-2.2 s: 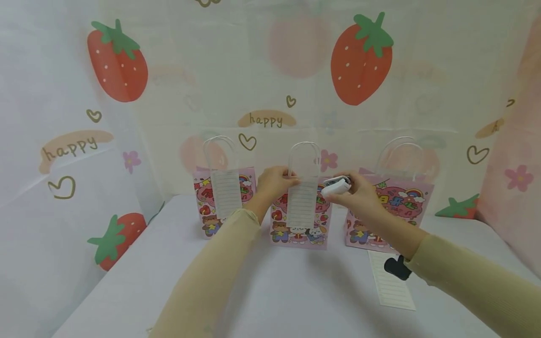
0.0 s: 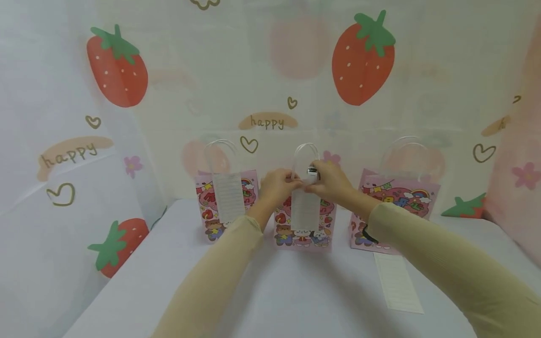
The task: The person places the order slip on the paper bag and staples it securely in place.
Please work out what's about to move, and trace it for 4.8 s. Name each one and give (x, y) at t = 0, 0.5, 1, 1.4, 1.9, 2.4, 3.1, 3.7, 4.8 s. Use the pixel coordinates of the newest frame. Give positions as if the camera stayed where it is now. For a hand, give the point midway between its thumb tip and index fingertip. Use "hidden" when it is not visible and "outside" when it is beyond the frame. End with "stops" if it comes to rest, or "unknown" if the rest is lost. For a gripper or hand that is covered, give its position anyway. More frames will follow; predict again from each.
small white stapler: (312, 175) (338, 156) (374, 163) (390, 173) (415, 179) (435, 189) (452, 201) (467, 220) (474, 250)
left hand: (296, 182) (295, 181) (288, 167) (278, 167) (269, 176) (264, 190) (260, 203) (261, 209) (270, 224)
right hand: (302, 182) (323, 160) (356, 162) (372, 170) (394, 175) (409, 183) (429, 193) (444, 210) (449, 238)

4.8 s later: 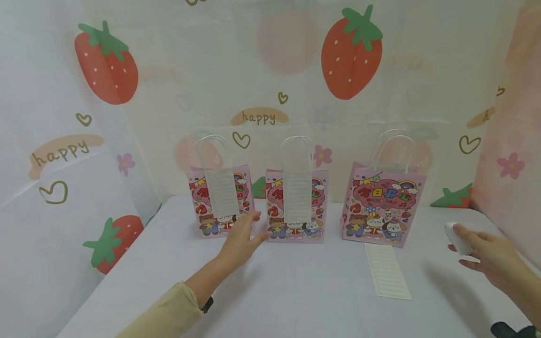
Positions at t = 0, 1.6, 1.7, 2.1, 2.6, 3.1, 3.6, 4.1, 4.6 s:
small white stapler: (458, 238) hidden hidden hidden (460, 270) stops
left hand: (263, 218) (270, 229) (270, 229) (273, 231) (277, 231) (286, 237) (306, 246) (329, 254) (351, 258)

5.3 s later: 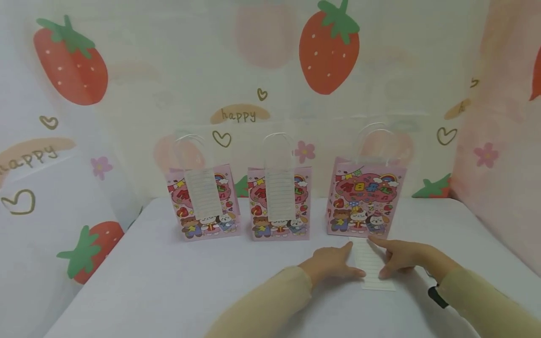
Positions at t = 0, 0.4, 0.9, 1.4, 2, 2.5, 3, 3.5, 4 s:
white lined order slip: (373, 263) (372, 264) (371, 266) (367, 256) (368, 242) (372, 229) (369, 196) stops
left hand: (348, 251) (348, 255) (345, 256) (349, 243) (350, 239) (348, 222) (346, 179) (349, 161) (349, 169)
right hand: (365, 250) (364, 253) (363, 256) (360, 246) (366, 220) (371, 203) (373, 182) (369, 178) (369, 178)

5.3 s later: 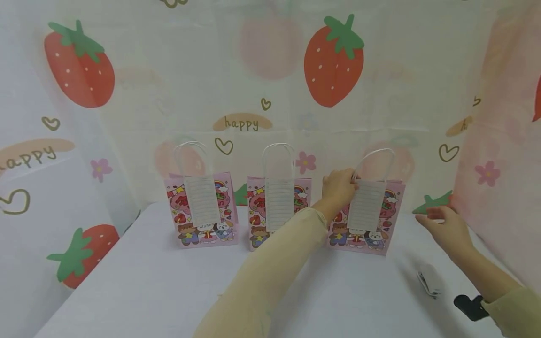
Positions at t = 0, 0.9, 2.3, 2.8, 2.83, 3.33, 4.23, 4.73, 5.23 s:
small white stapler: (429, 281) hidden (438, 245) (434, 237) (433, 237) (432, 223) (407, 197) (382, 181) (367, 178)

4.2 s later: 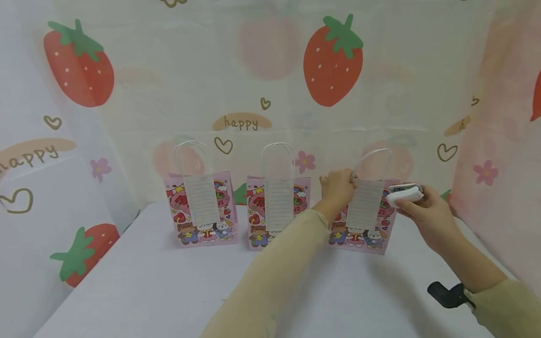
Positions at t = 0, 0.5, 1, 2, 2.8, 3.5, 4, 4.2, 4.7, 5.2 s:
small white stapler: (405, 194) (382, 180) (367, 176) (364, 178) (396, 166) (435, 189) (437, 209) (439, 214) (437, 227) (439, 240)
left hand: (347, 182) (347, 183) (345, 183) (343, 182) (341, 174) (317, 175) (295, 184) (286, 187) (269, 195) (256, 203)
right hand: (387, 191) (364, 180) (353, 178) (350, 180) (377, 167) (414, 183) (416, 200) (418, 202) (417, 214) (418, 226)

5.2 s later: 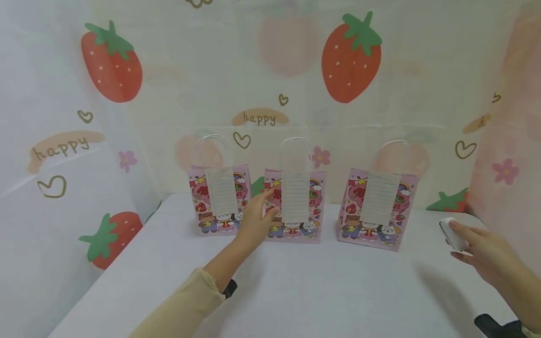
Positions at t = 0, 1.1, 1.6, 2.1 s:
small white stapler: (454, 235) (430, 275) (427, 281) (425, 286)
left hand: (273, 196) (252, 213) (238, 219) (215, 221)
right hand: (434, 221) (416, 256) unknown

